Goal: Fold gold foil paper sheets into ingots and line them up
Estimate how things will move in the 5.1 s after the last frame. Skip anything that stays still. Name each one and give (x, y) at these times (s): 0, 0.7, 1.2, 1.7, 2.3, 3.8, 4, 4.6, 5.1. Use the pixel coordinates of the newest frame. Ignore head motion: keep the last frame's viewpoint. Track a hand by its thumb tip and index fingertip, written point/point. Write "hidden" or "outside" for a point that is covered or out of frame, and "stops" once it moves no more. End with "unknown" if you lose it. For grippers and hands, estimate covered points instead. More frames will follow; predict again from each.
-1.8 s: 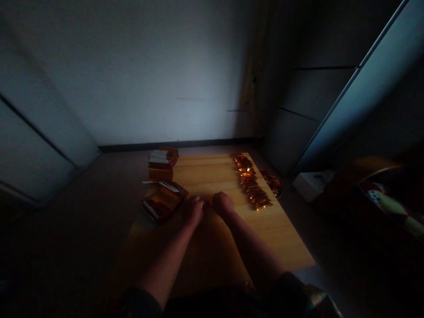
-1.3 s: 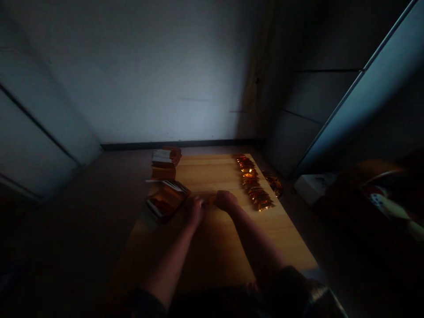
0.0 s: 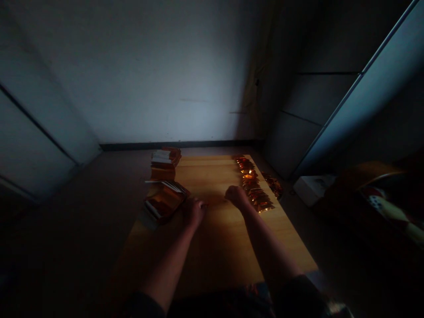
folded gold foil ingot: (215, 202) (207, 204) (207, 204) (208, 204) (213, 204) (212, 202) (212, 203) (207, 204) (207, 205)
right hand: (224, 196)/(222, 194) (206, 205)/(209, 198) (209, 202)/(209, 199) (214, 201)/(211, 198) (222, 198)/(222, 195) (218, 204)/(216, 204) (217, 204)/(217, 205) (213, 205)/(213, 207) (213, 204)/(213, 206)

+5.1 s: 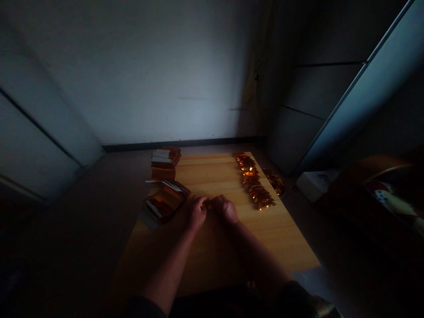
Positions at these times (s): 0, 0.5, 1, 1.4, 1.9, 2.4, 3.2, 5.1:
folded gold foil ingot: (209, 203) (209, 203) (210, 202) (212, 201) (216, 202) (266, 214) (268, 209) (268, 208)
right hand: (214, 203)/(214, 205) (215, 202)/(214, 204) (217, 201)/(216, 203) (221, 200)/(219, 203) (225, 201)/(224, 204) (278, 216)/(276, 219) (280, 209)/(279, 212) (217, 205)/(216, 207)

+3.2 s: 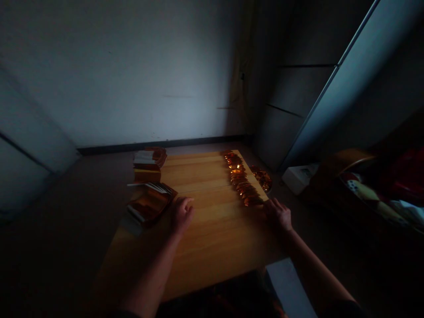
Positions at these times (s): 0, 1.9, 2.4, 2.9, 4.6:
right hand: (266, 204)/(266, 207) (206, 205)/(205, 207) stops

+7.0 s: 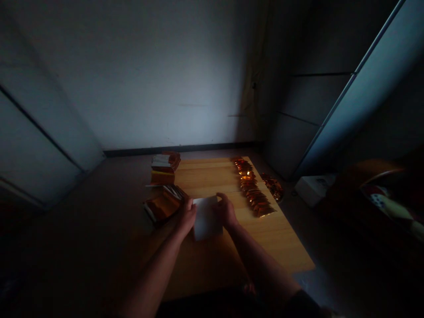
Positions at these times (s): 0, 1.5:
gold foil sheet with white back: (207, 217) (213, 209)
left hand: (196, 204)/(199, 203) (206, 215)/(208, 218)
right hand: (214, 206)/(215, 195) (223, 214)/(220, 214)

